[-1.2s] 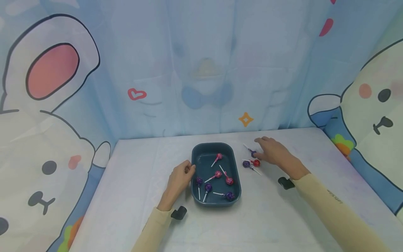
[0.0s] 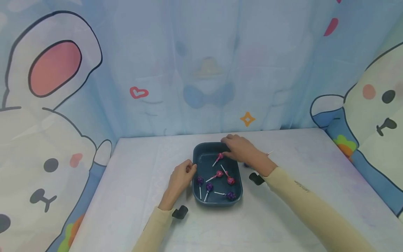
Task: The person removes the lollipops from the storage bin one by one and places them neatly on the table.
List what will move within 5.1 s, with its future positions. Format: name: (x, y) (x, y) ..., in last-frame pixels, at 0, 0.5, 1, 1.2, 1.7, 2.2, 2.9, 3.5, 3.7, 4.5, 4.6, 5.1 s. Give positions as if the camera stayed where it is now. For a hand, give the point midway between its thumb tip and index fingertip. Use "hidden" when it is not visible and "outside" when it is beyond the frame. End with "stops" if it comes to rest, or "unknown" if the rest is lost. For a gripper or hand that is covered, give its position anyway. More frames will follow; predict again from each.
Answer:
pink lollipop: (220, 157) (217, 160) (217, 160) (216, 159) (216, 159) (216, 159) (215, 154) (221, 150) (224, 150) (246, 143) (250, 144) (260, 146)
right hand: (233, 147) (228, 154) (228, 157) (228, 156) (229, 156) (230, 156) (229, 152) (234, 150) (236, 149) (257, 145) (261, 146) (271, 149)

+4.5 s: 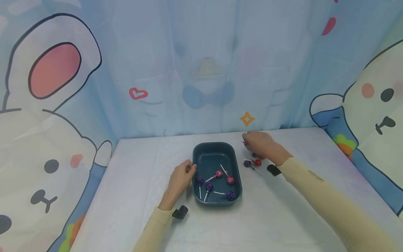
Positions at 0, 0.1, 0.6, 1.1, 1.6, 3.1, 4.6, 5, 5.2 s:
pink lollipop: (246, 143) (250, 144) (260, 146) (260, 148) (259, 148) hidden (258, 149) stops
right hand: (256, 145) (260, 145) (271, 148) (272, 150) (270, 150) (246, 144) (228, 171) stops

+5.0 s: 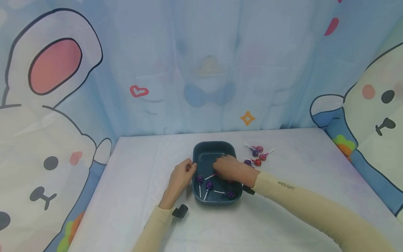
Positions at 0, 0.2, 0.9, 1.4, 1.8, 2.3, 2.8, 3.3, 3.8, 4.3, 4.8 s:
pink lollipop: (217, 174) (216, 174) (213, 168) (218, 161) (225, 157) (238, 153) (252, 152) (264, 156) (269, 161) stops
right hand: (228, 171) (227, 170) (225, 165) (230, 161) (236, 158) (249, 155) (262, 155) (272, 158) (278, 161) stops

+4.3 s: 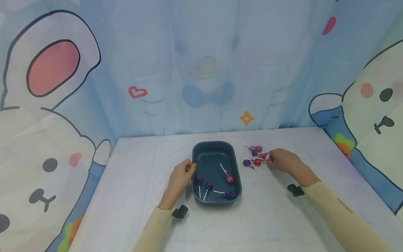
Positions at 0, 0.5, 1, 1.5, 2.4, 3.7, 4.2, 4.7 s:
right hand: (278, 162) (278, 162) (277, 159) (274, 153) (255, 149) (221, 155) (213, 160) (211, 172)

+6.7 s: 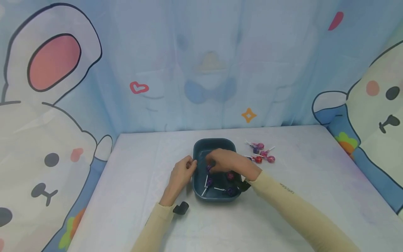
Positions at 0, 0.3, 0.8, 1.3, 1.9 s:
purple lollipop: (208, 169) (212, 165) (219, 160) (226, 153) (242, 152)
right hand: (220, 168) (223, 164) (230, 158) (238, 153) (252, 151)

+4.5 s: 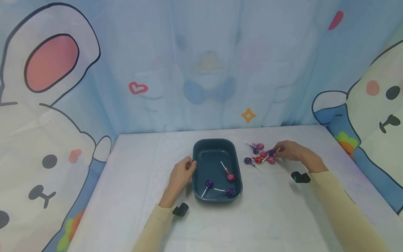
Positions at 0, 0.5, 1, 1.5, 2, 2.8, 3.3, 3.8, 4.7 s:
right hand: (283, 152) (277, 145) (274, 144) (268, 143) (261, 142) (249, 144) (240, 146) (231, 152) (221, 167)

